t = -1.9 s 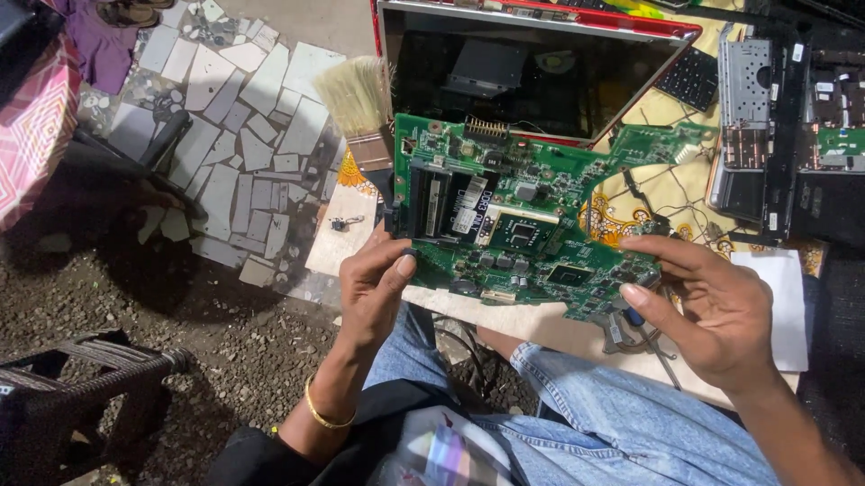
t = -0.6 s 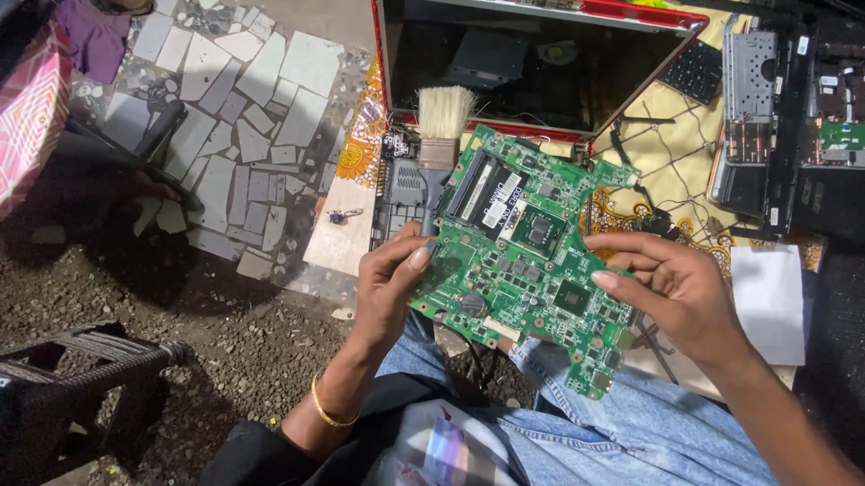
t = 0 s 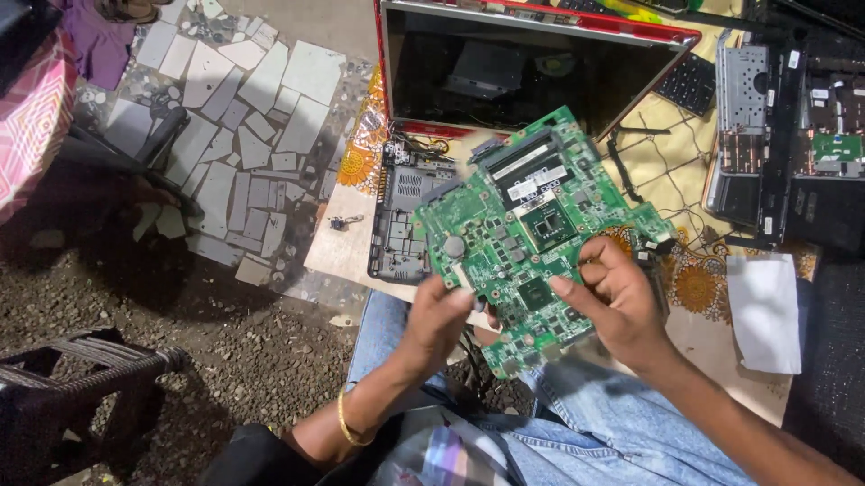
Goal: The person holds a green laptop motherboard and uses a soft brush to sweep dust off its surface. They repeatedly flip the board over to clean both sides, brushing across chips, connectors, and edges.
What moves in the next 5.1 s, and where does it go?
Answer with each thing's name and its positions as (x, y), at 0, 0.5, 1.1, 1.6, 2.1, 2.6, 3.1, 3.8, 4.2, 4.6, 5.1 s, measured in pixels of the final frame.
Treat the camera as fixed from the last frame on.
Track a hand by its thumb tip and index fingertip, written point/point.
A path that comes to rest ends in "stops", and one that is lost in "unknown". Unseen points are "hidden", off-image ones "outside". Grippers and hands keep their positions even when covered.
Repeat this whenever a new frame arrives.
green laptop motherboard: (534, 243) (531, 264) (554, 273) (584, 254) (588, 248) (593, 229) (594, 209) (541, 283) (501, 264) (526, 273) (574, 244)
black-handled paintbrush: (474, 167) (504, 166) (444, 220) (454, 208) (461, 236) (458, 226) (362, 162) (437, 209) (379, 203) (401, 202) (524, 248)
left hand: (469, 297)/(473, 298) (447, 261)/(424, 295) (406, 230)/(460, 245) (419, 271)/(421, 231) (420, 285)/(430, 250) (409, 278)/(410, 251) (336, 254)/(339, 204) (482, 259)/(471, 271) (437, 234)/(437, 254) (459, 239)/(459, 262) (486, 297)/(492, 262)
right hand: (561, 283)/(575, 269) (651, 264)/(556, 344) (639, 274)/(654, 221) (651, 257)/(685, 206) (649, 260)/(680, 198) (663, 255)/(703, 195) (679, 244)/(726, 180) (613, 234)/(615, 207) (564, 362)/(544, 241) (552, 294)/(513, 281) (639, 234)/(611, 245)

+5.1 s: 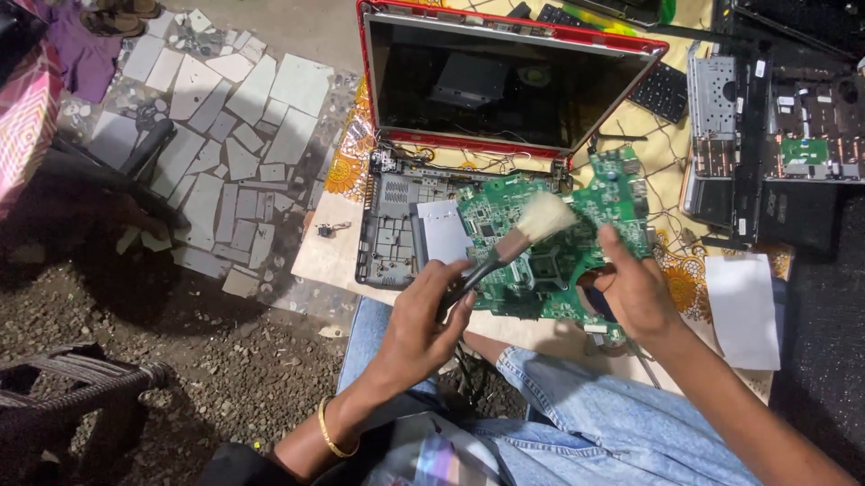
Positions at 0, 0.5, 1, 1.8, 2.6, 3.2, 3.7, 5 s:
green laptop motherboard: (557, 246) (554, 238) (551, 241) (536, 256) (533, 257) (537, 257) (539, 254) (603, 209)
black-handled paintbrush: (507, 250) (527, 328) (532, 288) (557, 256) (557, 245) (549, 219) (552, 221) (601, 353)
left hand: (470, 298)/(476, 264) (452, 356)/(501, 325) (465, 329)/(507, 301) (504, 314)/(525, 283) (512, 307)/(529, 272) (500, 281)/(524, 247) (497, 284)/(512, 246) (538, 374)/(557, 359)
right hand: (617, 234)/(592, 247) (643, 219)/(643, 207) (638, 226)/(618, 209) (631, 223)/(572, 223) (643, 220)/(604, 202) (653, 222)/(582, 222) (650, 222)/(633, 211) (697, 205)/(697, 188)

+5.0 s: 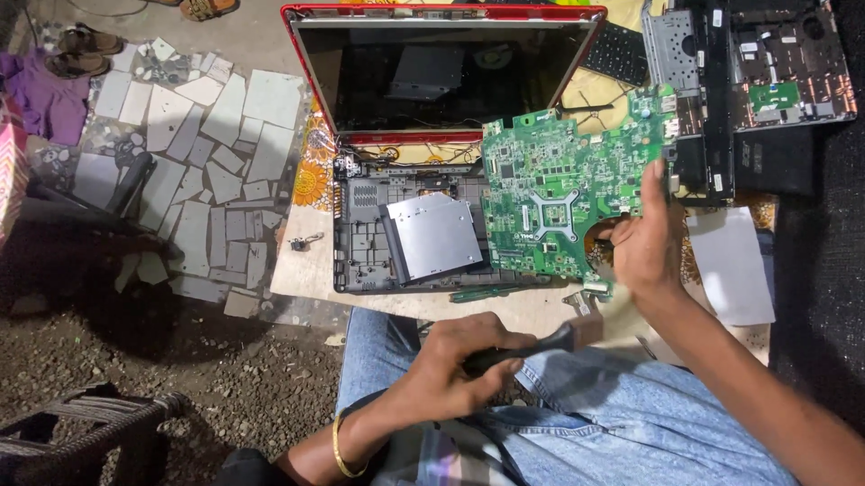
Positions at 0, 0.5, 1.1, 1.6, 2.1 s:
green laptop motherboard: (568, 186) (594, 167) (612, 153) (597, 166) (601, 165)
black-handled paintbrush: (574, 333) (565, 308) (555, 286) (589, 322) (541, 270)
left hand: (513, 363)/(533, 345) (524, 354)/(530, 342) (512, 331)/(507, 301) (546, 368)/(559, 349) (519, 338)/(522, 308)
right hand: (655, 170)/(660, 151) (700, 163)/(701, 146) (719, 165)/(711, 137) (703, 172)/(707, 145) (717, 170)/(712, 141)

